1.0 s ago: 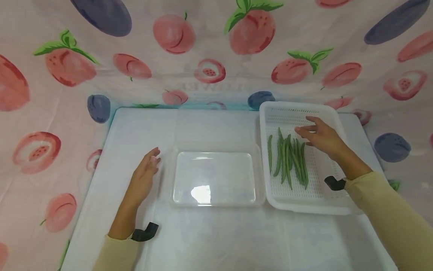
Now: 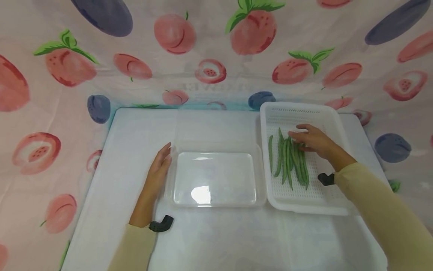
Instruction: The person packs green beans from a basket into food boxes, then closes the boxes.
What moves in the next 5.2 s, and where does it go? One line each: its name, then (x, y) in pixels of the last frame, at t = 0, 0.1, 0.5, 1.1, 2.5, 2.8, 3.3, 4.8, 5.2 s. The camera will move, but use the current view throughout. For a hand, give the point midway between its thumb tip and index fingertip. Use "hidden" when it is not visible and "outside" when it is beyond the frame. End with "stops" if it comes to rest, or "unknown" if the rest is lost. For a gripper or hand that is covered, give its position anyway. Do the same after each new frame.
green bean: hidden hidden hidden hidden (295, 150) (295, 150) (296, 149) (275, 145) (260, 144)
right hand: (293, 129) (293, 130) (291, 133) (287, 138) (290, 136) (291, 135) (289, 135) (271, 135) (255, 134)

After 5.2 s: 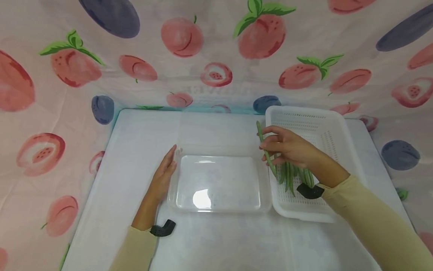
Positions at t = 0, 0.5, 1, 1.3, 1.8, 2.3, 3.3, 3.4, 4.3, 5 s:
green bean: (265, 149) (246, 154) (231, 158) (224, 159) (210, 161) (203, 165) (193, 171) (193, 171) (194, 184) (194, 184)
right hand: (261, 139) (241, 142) (224, 146) (216, 147) (204, 151) (194, 154) (188, 160) (188, 160) (194, 160) (206, 153)

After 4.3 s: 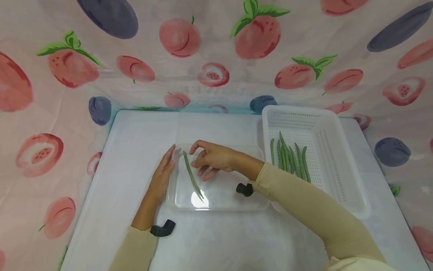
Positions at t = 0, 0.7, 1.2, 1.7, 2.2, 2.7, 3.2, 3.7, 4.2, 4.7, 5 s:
right hand: (192, 159) (204, 152) (235, 133) (275, 122) (289, 132) (291, 140) (286, 146) (284, 148) (285, 147) (287, 149) (289, 148)

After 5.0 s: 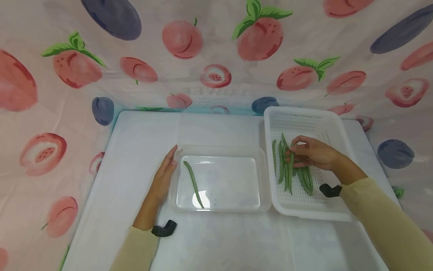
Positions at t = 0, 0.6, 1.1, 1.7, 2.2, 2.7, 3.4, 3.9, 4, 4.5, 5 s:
green bean: (291, 169) (294, 169) (291, 164) (291, 160) (277, 156) (260, 159) (238, 164) (229, 171) (228, 171) (220, 175) (213, 177)
right hand: (291, 149) (290, 146) (289, 140) (289, 135) (271, 129) (252, 128) (226, 134) (215, 141) (214, 142) (205, 147) (198, 149)

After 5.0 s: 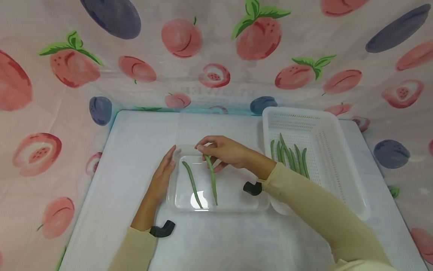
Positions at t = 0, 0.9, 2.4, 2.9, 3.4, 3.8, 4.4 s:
green bean: (212, 176) (211, 176) (202, 183) stops
right hand: (197, 149) (196, 148) (260, 127) (288, 127) (297, 135) (295, 143) (291, 147)

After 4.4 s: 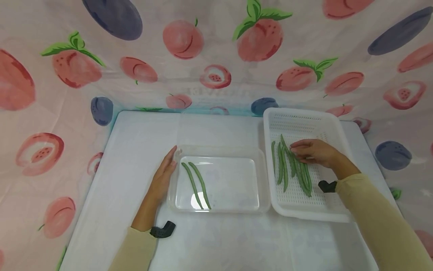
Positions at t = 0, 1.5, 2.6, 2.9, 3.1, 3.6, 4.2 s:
green bean: (299, 174) (299, 178) (296, 174) (294, 170) (292, 168) (282, 160) (263, 159)
right hand: (292, 149) (292, 155) (289, 160) (287, 156) (285, 154) (275, 145) (256, 146)

